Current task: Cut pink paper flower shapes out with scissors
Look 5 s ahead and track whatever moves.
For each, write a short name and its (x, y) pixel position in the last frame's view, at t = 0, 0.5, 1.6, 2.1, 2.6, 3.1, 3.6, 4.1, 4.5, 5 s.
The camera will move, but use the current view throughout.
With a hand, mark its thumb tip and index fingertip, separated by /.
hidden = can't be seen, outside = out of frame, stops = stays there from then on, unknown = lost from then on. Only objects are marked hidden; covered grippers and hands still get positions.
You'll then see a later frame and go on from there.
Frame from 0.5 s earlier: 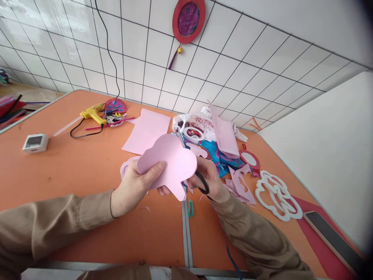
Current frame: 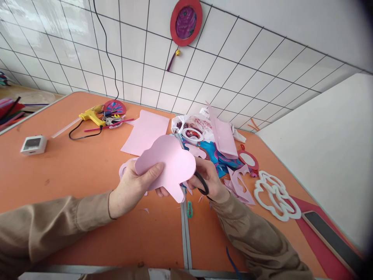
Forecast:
solid pink paper flower cutout: (167, 163) (167, 163) (171, 167) (171, 172) (163, 180) (164, 157) (167, 162) (168, 147) (165, 155) (161, 155)
black-handled scissors: (191, 169) (192, 168) (199, 161) (199, 171) (177, 215) (159, 199) stops
left hand: (167, 163)/(165, 184) (166, 164)/(164, 184) (169, 165)/(164, 180) (171, 168)/(170, 175) (168, 183)/(157, 195) (166, 157)/(162, 165) (172, 164)/(164, 171) (147, 122)/(152, 144) (162, 155)/(152, 158) (158, 150)/(144, 157)
right hand: (184, 179)/(184, 174) (185, 178)/(186, 175) (204, 174)/(190, 167) (190, 170)/(180, 164) (175, 203)/(177, 202) (176, 207)/(162, 201) (172, 159)/(181, 164) (178, 149)/(183, 157) (173, 154)/(178, 160) (172, 156)/(176, 161)

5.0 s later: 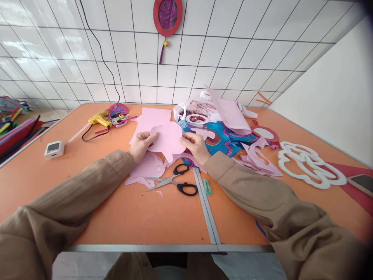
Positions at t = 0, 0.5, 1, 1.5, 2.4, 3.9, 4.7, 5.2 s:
solid pink paper flower cutout: (167, 139) (167, 134) (167, 134) (167, 134) (159, 126) (161, 128) stops
bunch of pink paper scraps: (183, 158) (183, 158) (183, 158) (183, 158) (174, 157) (173, 160) (251, 143) (253, 157)
left hand: (162, 132)/(151, 145) (165, 138)/(161, 141) (166, 141)/(161, 140) (164, 139)/(161, 139) (154, 130)/(151, 135) stops
right hand: (178, 138)/(183, 144) (178, 138)/(187, 143) (178, 140)/(181, 139) (180, 137)/(186, 142) (170, 163)/(167, 150) (166, 159)/(169, 163) (233, 116)/(241, 125) (159, 167)/(157, 167)

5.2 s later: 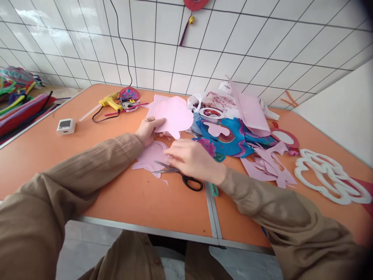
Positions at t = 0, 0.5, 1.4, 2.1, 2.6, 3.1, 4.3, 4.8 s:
solid pink paper flower cutout: (174, 116) (174, 116) (174, 116) (166, 96) (167, 105) (154, 116) (150, 157) (150, 157)
pink flower outline template: (153, 157) (153, 157) (154, 158) (157, 164) (157, 157) (158, 161) (180, 133) (178, 132)
left hand: (169, 119)/(162, 125) (169, 119)/(164, 125) (171, 119)/(162, 126) (157, 102)/(152, 107) (163, 111)/(159, 111) (149, 125)/(147, 124) (141, 136)/(132, 145) (156, 119)/(146, 118)
right hand: (167, 156)/(165, 156) (166, 168)/(158, 168) (165, 160)/(171, 154) (172, 158)/(168, 152) (169, 153)/(168, 146) (173, 153)/(172, 152) (193, 135)/(190, 126) (190, 137)/(186, 126)

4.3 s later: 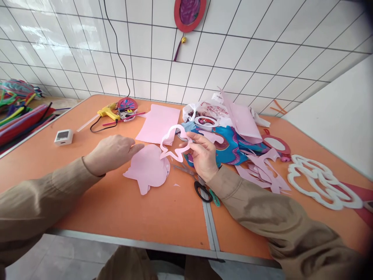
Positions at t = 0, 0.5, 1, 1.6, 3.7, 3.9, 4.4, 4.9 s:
pink flower outline template: (175, 142) (173, 142) (173, 142) (172, 140) (175, 133) (173, 123) (167, 130) (170, 126)
large pink paper sheet: (159, 124) (159, 124) (159, 124) (159, 124) (160, 119) (160, 119) (162, 120) (167, 121)
left hand: (138, 146)/(129, 155) (152, 128)/(144, 127) (151, 133)/(149, 123) (175, 126)/(172, 133) (150, 128)/(148, 130) (149, 128)/(148, 129) (149, 128)/(149, 127) (152, 118)/(149, 123)
right hand: (188, 144)/(186, 135) (185, 147)/(182, 135) (183, 148)/(180, 136) (184, 148)/(181, 132) (187, 133)/(185, 126) (184, 118)/(182, 114) (175, 129)/(176, 116) unknown

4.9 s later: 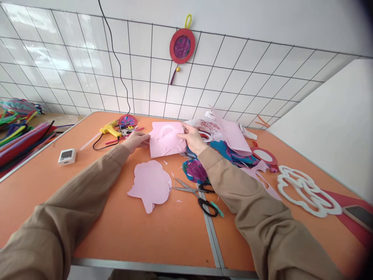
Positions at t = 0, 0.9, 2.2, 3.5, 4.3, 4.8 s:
pink flower outline template: (171, 143) (181, 136) (187, 141) (197, 137) (185, 128) (182, 122)
large pink paper sheet: (167, 138) (180, 122) (186, 139) (175, 121) (169, 107) (165, 102)
left hand: (154, 135)/(151, 140) (167, 117)/(169, 105) (181, 127)/(178, 127) (161, 114)/(165, 108) (164, 113)/(169, 108) (165, 117)/(163, 107)

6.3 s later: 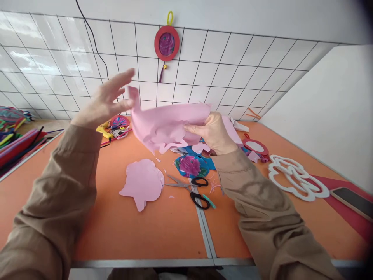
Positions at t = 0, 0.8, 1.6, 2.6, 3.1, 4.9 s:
pink flower outline template: (171, 135) (179, 123) (158, 138) (166, 148) (167, 146) (168, 151)
large pink paper sheet: (166, 126) (183, 119) (144, 152) (150, 158) stops
left hand: (125, 97)/(129, 76) (170, 117)/(171, 103) (153, 130)/(146, 126) (160, 140)/(149, 134) (161, 139)/(151, 136) (158, 142)/(150, 137)
right hand: (182, 127)/(185, 122) (193, 118)/(199, 105) (172, 134)/(175, 131) (173, 144)/(178, 140) (178, 141)/(179, 136) (178, 152)/(176, 141)

